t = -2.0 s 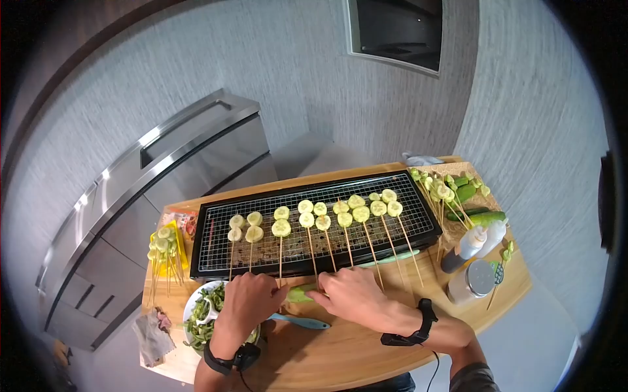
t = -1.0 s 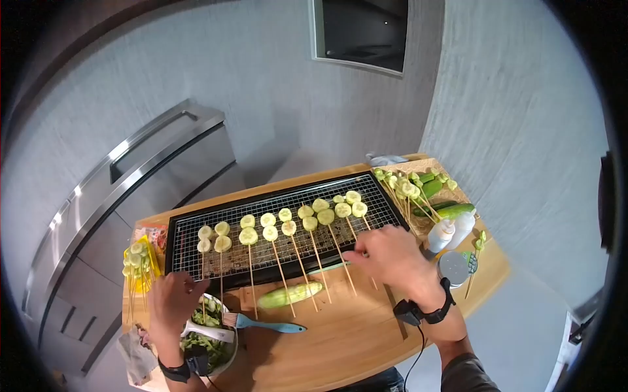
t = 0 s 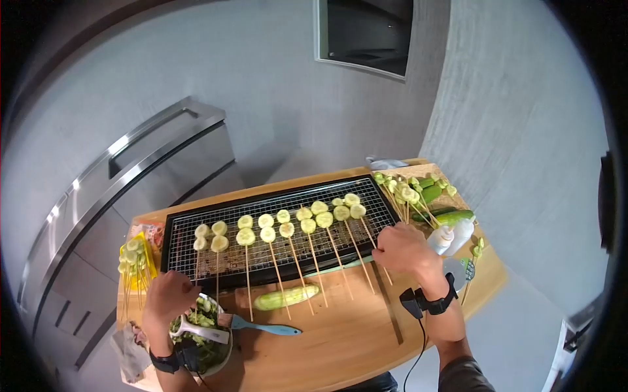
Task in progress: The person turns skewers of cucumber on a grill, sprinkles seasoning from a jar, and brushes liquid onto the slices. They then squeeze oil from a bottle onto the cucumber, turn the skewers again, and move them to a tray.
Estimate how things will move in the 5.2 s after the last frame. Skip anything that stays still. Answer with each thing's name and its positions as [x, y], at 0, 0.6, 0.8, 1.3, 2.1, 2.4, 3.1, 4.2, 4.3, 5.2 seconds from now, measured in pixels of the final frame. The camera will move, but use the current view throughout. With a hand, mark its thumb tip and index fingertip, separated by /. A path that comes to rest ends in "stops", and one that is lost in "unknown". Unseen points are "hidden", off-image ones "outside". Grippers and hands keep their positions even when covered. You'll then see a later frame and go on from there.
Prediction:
cucumber slice skewer: [219, 246] [219, 246] [219, 246] [219, 246] [220, 244] [215, 234] [216, 245] stops
left hand: [195, 288]/[192, 298] [191, 285]/[189, 295] [189, 288]/[188, 299] [191, 293]/[189, 304] [221, 292]/[211, 299] [213, 285]/[209, 297] [212, 292]/[211, 306] [224, 293]/[213, 304] [227, 291]/[213, 301] [236, 286]/[231, 294]
right hand: [379, 251]/[386, 251] [384, 239]/[392, 243] [385, 244]/[393, 246] [386, 251]/[401, 262] [362, 266]/[373, 265] [370, 244]/[376, 248] [367, 251]/[373, 254] [348, 274]/[361, 274] [344, 278]/[359, 275] [346, 269]/[356, 270]

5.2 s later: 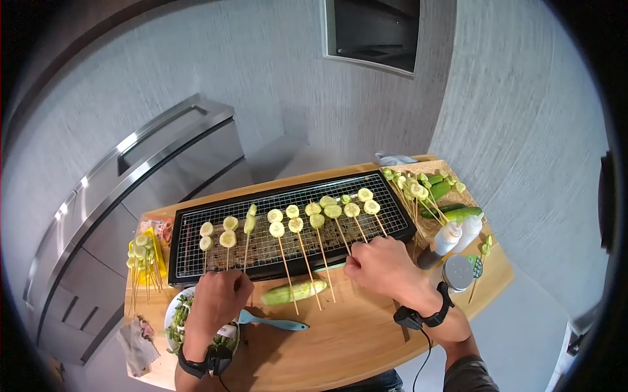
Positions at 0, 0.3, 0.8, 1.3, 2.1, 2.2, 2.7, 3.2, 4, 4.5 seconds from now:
cucumber slice skewer: [277, 231] [277, 231] [277, 231] [277, 231] [259, 206] [256, 208] [266, 230] stops
cucumber slice skewer: [317, 222] [317, 222] [317, 222] [317, 222] [312, 205] [306, 203] [313, 223] stops
left hand: [244, 280]/[239, 288] [243, 280]/[237, 286] [247, 286]/[241, 296] [278, 291]/[259, 295] [268, 283]/[263, 289] [267, 283]/[262, 290] [274, 294]/[268, 299] [276, 295]/[258, 306] [203, 275]/[188, 285] [197, 276]/[184, 286]
right hand: [354, 264]/[363, 266] [354, 260]/[360, 260] [348, 268]/[359, 269] [331, 274]/[347, 272] [337, 267]/[345, 269] [337, 266]/[343, 267] [334, 275]/[344, 277] [307, 291]/[327, 286] [312, 280]/[321, 283] [331, 289]/[353, 285]

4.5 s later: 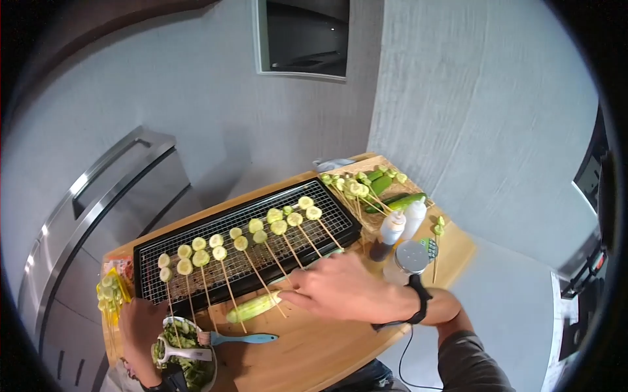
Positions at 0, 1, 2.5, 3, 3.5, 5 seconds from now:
skewer of small green cucumber pieces: hidden [357, 190] [320, 201] [326, 208] stops
left hand: [164, 306]/[154, 319] [165, 305]/[158, 320] [146, 309]/[141, 312] [146, 306]/[142, 314] [146, 304]/[143, 312] [169, 314]/[167, 328]
right hand: [286, 295]/[307, 288] [378, 206]/[390, 207] [343, 222]/[351, 231] [348, 231]/[359, 238] [340, 234]/[358, 233] [325, 254]/[335, 256]

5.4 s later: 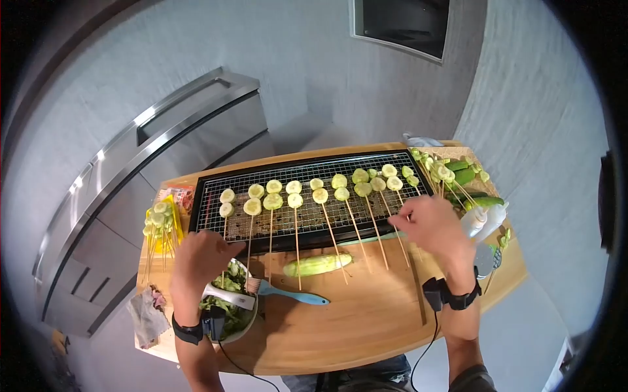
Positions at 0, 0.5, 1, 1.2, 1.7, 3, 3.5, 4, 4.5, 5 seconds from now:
left hand: [238, 246]/[225, 254] [241, 251]/[233, 261] [242, 258]/[233, 264] [242, 249]/[227, 255] [264, 257]/[254, 265] [299, 268]/[283, 276] [287, 268]/[279, 275] [328, 264]/[301, 271] [324, 261]/[307, 269] [314, 266]/[302, 271]
right hand: [398, 219]/[406, 219] [336, 259]/[348, 256] [333, 258]/[346, 261] [331, 258]/[344, 260] [363, 243]/[378, 242] [335, 270]/[349, 269] [344, 266]/[355, 266] [380, 242]/[389, 242] [377, 244]/[382, 239] [383, 246]/[387, 244]

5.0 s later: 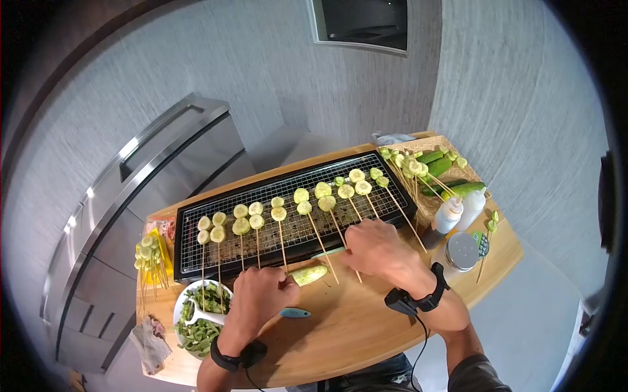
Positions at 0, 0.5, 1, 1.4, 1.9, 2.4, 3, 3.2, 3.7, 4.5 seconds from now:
left hand: [286, 282]/[275, 288] [292, 280]/[280, 290] [286, 284]/[275, 291] [284, 285]/[274, 292] [292, 284]/[273, 293] [294, 282]/[275, 286] [318, 279]/[302, 280] [327, 277]/[311, 277] [322, 279]/[306, 278] [282, 273]/[269, 273]
right hand: [353, 254]/[359, 251] [326, 265]/[342, 260] [327, 274]/[333, 274] [324, 268]/[335, 268] [366, 237]/[378, 229] [365, 257]/[372, 251] [384, 228]/[398, 225] [386, 233]/[398, 237] [390, 239]/[399, 246] [402, 221]/[400, 211]

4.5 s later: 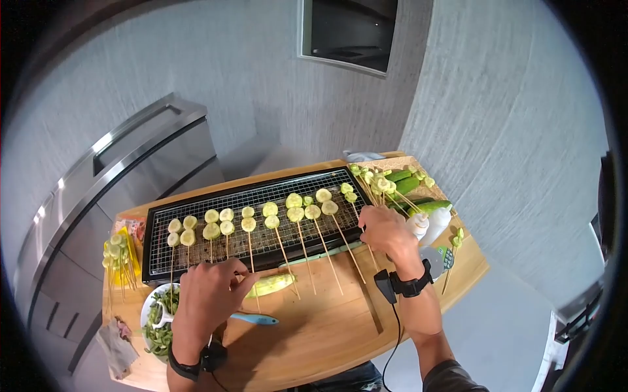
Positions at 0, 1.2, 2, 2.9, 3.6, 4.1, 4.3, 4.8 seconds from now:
left hand: [254, 278]/[240, 278] [172, 273]/[161, 279] [174, 280]/[169, 288] [173, 282]/[168, 289] stops
right hand: [369, 235]/[367, 224] [284, 277]/[301, 267] [307, 260]/[318, 260] [331, 252]/[343, 251] [355, 238]/[365, 235] [347, 238]/[355, 234] [351, 236]/[359, 232] [366, 235]/[373, 241]

